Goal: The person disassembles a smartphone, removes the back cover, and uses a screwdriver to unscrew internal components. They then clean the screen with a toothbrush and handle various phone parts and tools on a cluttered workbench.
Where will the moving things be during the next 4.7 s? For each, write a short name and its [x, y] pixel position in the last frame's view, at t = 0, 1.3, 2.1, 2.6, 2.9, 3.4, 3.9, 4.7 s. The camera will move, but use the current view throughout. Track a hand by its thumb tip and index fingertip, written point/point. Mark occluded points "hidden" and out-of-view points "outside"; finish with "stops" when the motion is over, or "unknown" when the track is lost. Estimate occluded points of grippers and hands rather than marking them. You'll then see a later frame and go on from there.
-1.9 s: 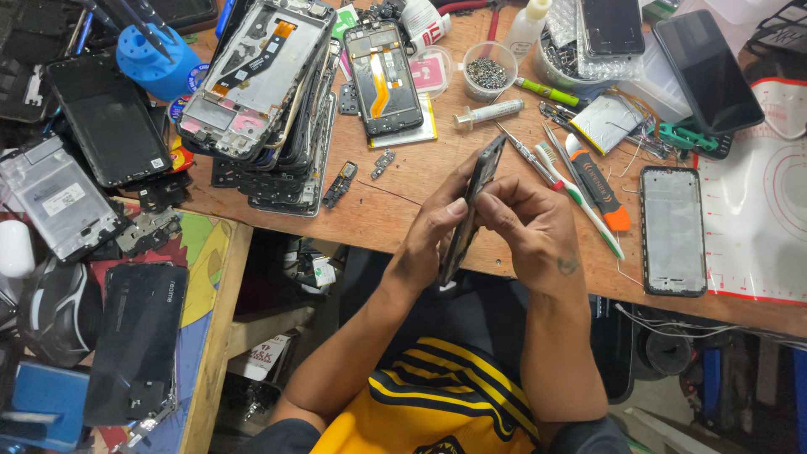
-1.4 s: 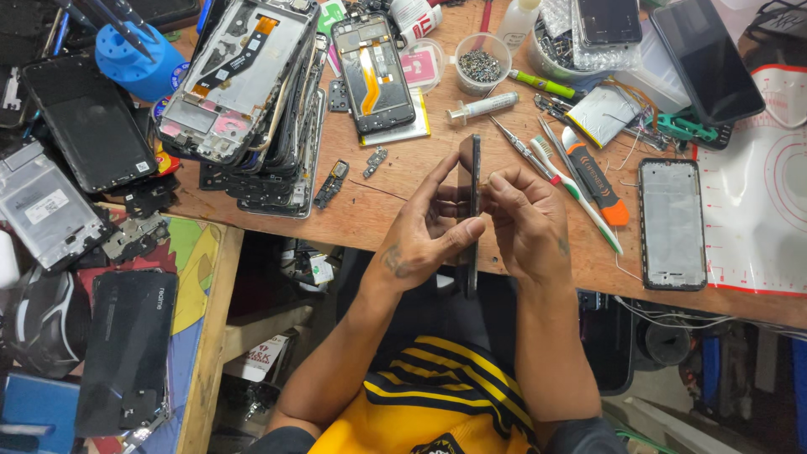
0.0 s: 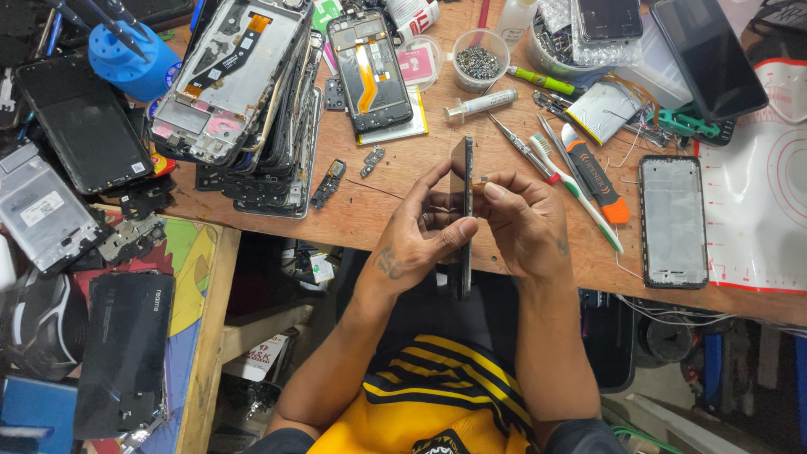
opened smartphone body: [465, 214] [438, 199] [453, 198] [446, 200] [447, 200] [449, 203] [443, 200] [440, 199]
metal tweezers: [557, 146] [557, 146] [529, 144] [576, 112] [572, 201] [530, 244] [518, 250] [502, 234]
left hand: [471, 225]/[446, 164] [441, 200]/[427, 147] [460, 215]/[432, 149] [441, 201]/[434, 150] [439, 203]/[438, 150] [454, 212]/[425, 143] [465, 216]/[399, 142] [464, 220]/[390, 138]
right hand: [497, 189]/[483, 185] [540, 171]/[541, 157] [544, 155]/[551, 142] [575, 125]/[596, 122] [559, 193]/[565, 150] [513, 218]/[505, 196] [495, 224]/[506, 213] [483, 208]/[492, 202]

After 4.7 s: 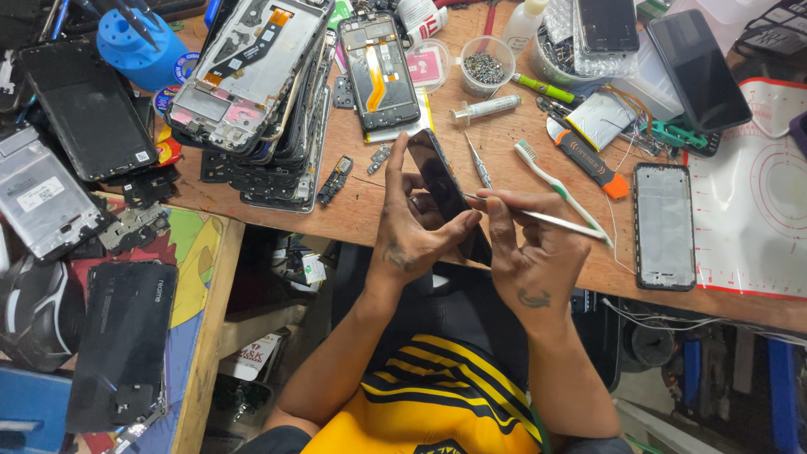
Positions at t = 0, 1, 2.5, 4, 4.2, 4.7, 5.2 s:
opened smartphone body: [449, 195] [451, 203] [460, 216] stops
metal tweezers: [537, 216] [517, 238] [521, 231] [533, 242] [530, 247] [518, 249] [516, 242]
left hand: [472, 215]/[401, 135] [473, 217]/[416, 140] [471, 231]/[432, 147] [460, 239]/[446, 153] [462, 240]/[446, 153] [469, 234]/[442, 150] [472, 235]/[437, 152]
right hand: [494, 203]/[502, 198] [488, 219]/[498, 220] [487, 212]/[497, 211] [502, 233]/[511, 227] [500, 229]/[512, 229] [487, 228]/[499, 227] [486, 225]/[498, 224]

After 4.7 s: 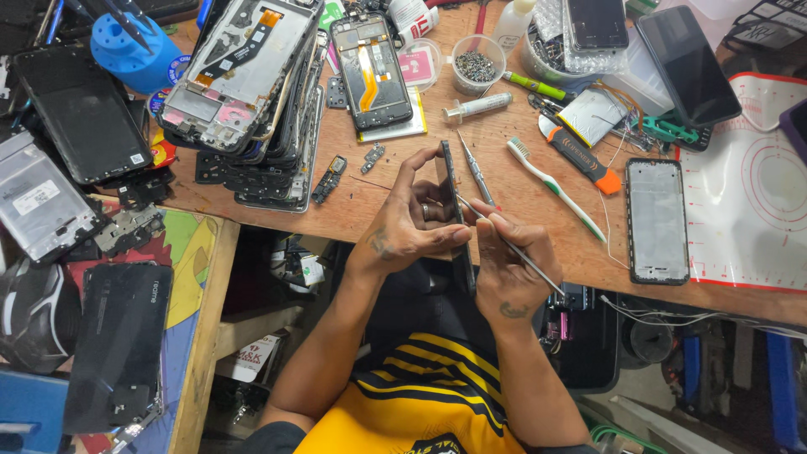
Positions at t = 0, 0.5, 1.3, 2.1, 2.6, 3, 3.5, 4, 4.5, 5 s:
opened smartphone body: [456, 217] [456, 216] [458, 216] [458, 215] [457, 215] [458, 210] [460, 214] [432, 197] stops
metal tweezers: [512, 246] [510, 239] [506, 240] [504, 223] [505, 236] [502, 234] [503, 221] [628, 184] [541, 145] [548, 157]
left hand: [464, 232]/[436, 148] [467, 233]/[432, 151] [463, 227]/[434, 152] [463, 225]/[433, 152] [465, 228]/[433, 152] [467, 227]/[433, 150] [466, 226]/[431, 152] [426, 199]/[419, 141] [397, 180]/[445, 168] [400, 173]/[448, 169]
right hand: [481, 225]/[493, 224] [481, 222]/[493, 221] [491, 229]/[492, 221] [481, 209]/[489, 205] [471, 213]/[484, 212] [473, 219]/[485, 208] [475, 206]/[488, 202] [586, 162]/[599, 167] [553, 159]/[565, 151] [437, 209]/[462, 189]

